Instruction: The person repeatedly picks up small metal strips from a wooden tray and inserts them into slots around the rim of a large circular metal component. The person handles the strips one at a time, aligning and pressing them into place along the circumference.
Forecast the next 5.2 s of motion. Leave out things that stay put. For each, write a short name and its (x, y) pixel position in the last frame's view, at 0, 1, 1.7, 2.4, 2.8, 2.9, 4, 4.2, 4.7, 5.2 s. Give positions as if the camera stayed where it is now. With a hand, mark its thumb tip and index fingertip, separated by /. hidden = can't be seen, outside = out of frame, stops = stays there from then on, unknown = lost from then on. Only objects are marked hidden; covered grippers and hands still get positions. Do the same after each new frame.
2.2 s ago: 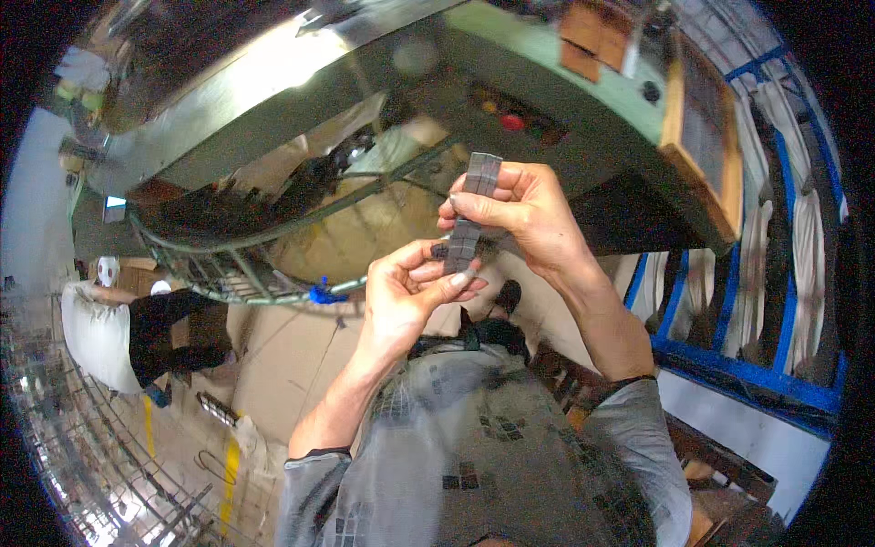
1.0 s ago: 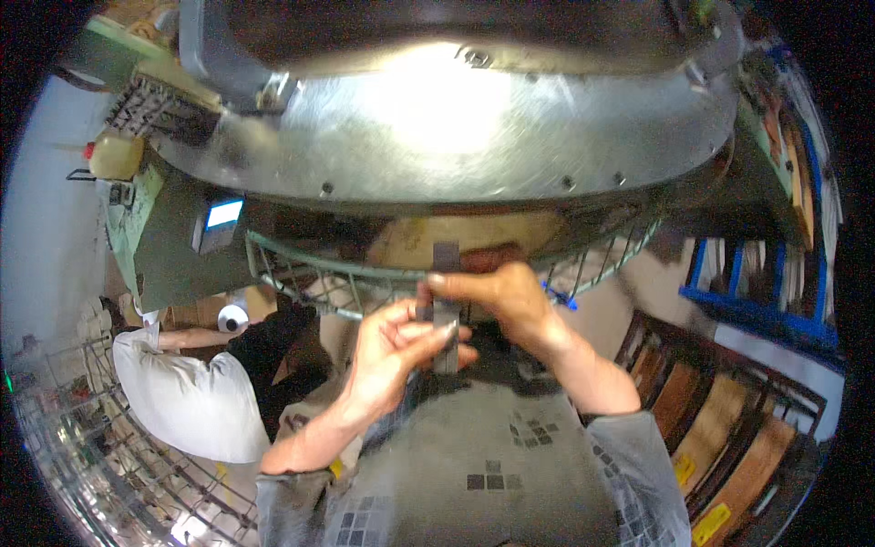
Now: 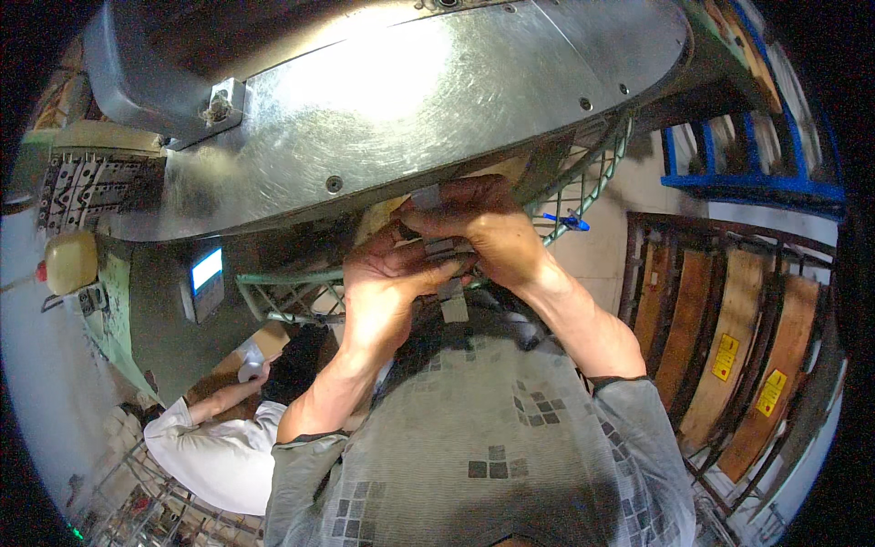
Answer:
stack of thin metal strips: (440, 252) (433, 224) (428, 116) outside outside outside outside outside stops
stack of thin metal strips: hidden hidden (402, 94) (402, 117) stops
small black tool: (406, 231) (389, 201) (349, 16) outside outside outside hidden hidden hidden hidden
left hand: (452, 268)/(441, 224) (450, 241)/(420, 183) (411, 196)/(431, 116) outside outside outside outside outside outside outside
right hand: (411, 223)/(403, 204) (483, 290)/(482, 267) (446, 170)/(431, 159) outside outside outside outside outside stops

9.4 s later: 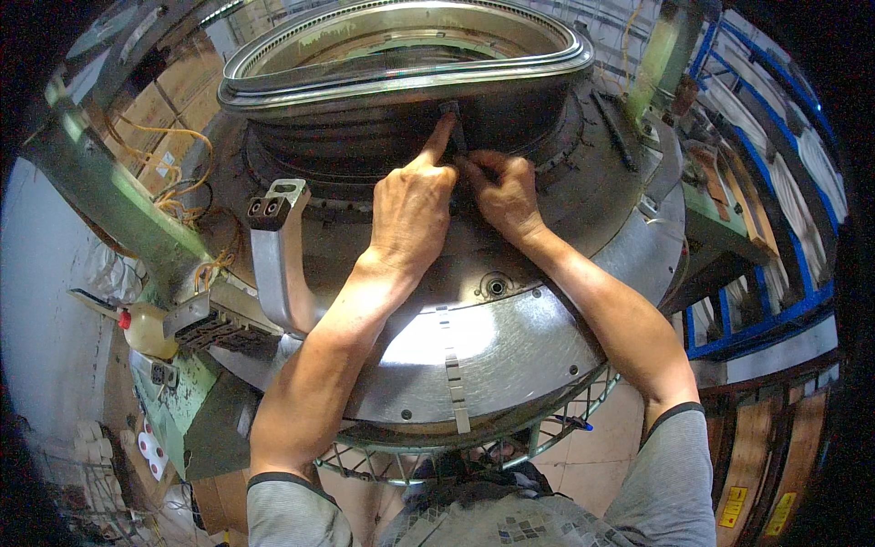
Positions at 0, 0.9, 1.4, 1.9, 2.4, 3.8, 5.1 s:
left hand: (425, 197)/(436, 188) (425, 193)/(436, 190) (426, 193)/(439, 190) (438, 186)/(440, 185) (411, 180)/(414, 182) (415, 164)/(415, 162) (417, 139)/(407, 130)
right hand: (461, 164)/(461, 163) (461, 163)/(460, 166) (460, 161)/(461, 163) (463, 160)/(465, 165) (450, 164)/(456, 164) (444, 165)/(457, 165) (462, 110)/(449, 105)

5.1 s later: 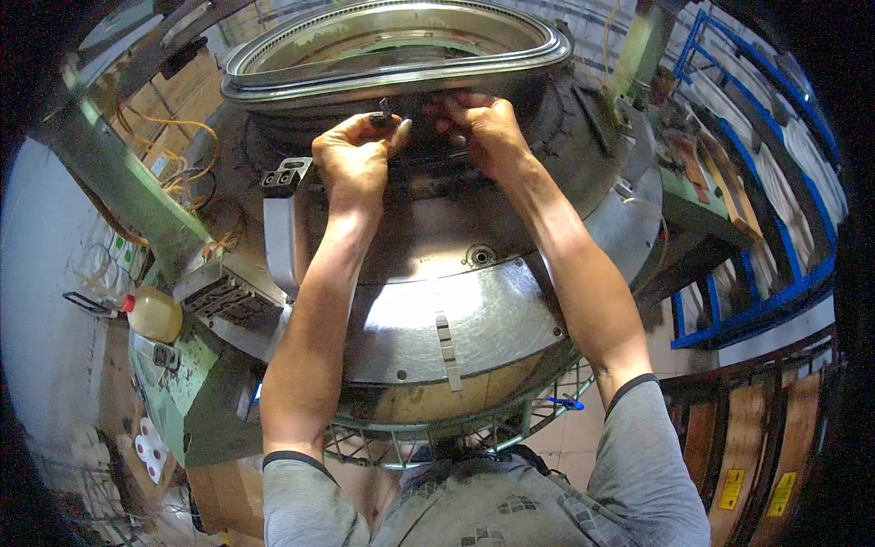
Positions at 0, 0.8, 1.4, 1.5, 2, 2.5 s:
stack of thin metal strips: (443, 126) (441, 145) (457, 145) (458, 142) (462, 131) (460, 130)
left hand: (408, 128)/(399, 120) (418, 140)/(412, 134) (447, 135)/(452, 131) (452, 135)/(455, 127) (448, 176)/(454, 148) (450, 176)/(453, 152)
right hand: (448, 103)/(436, 99) (447, 154)/(450, 143) (457, 159)/(453, 163) (460, 155)/(455, 158) (468, 153)/(459, 145) (468, 150)/(462, 143)

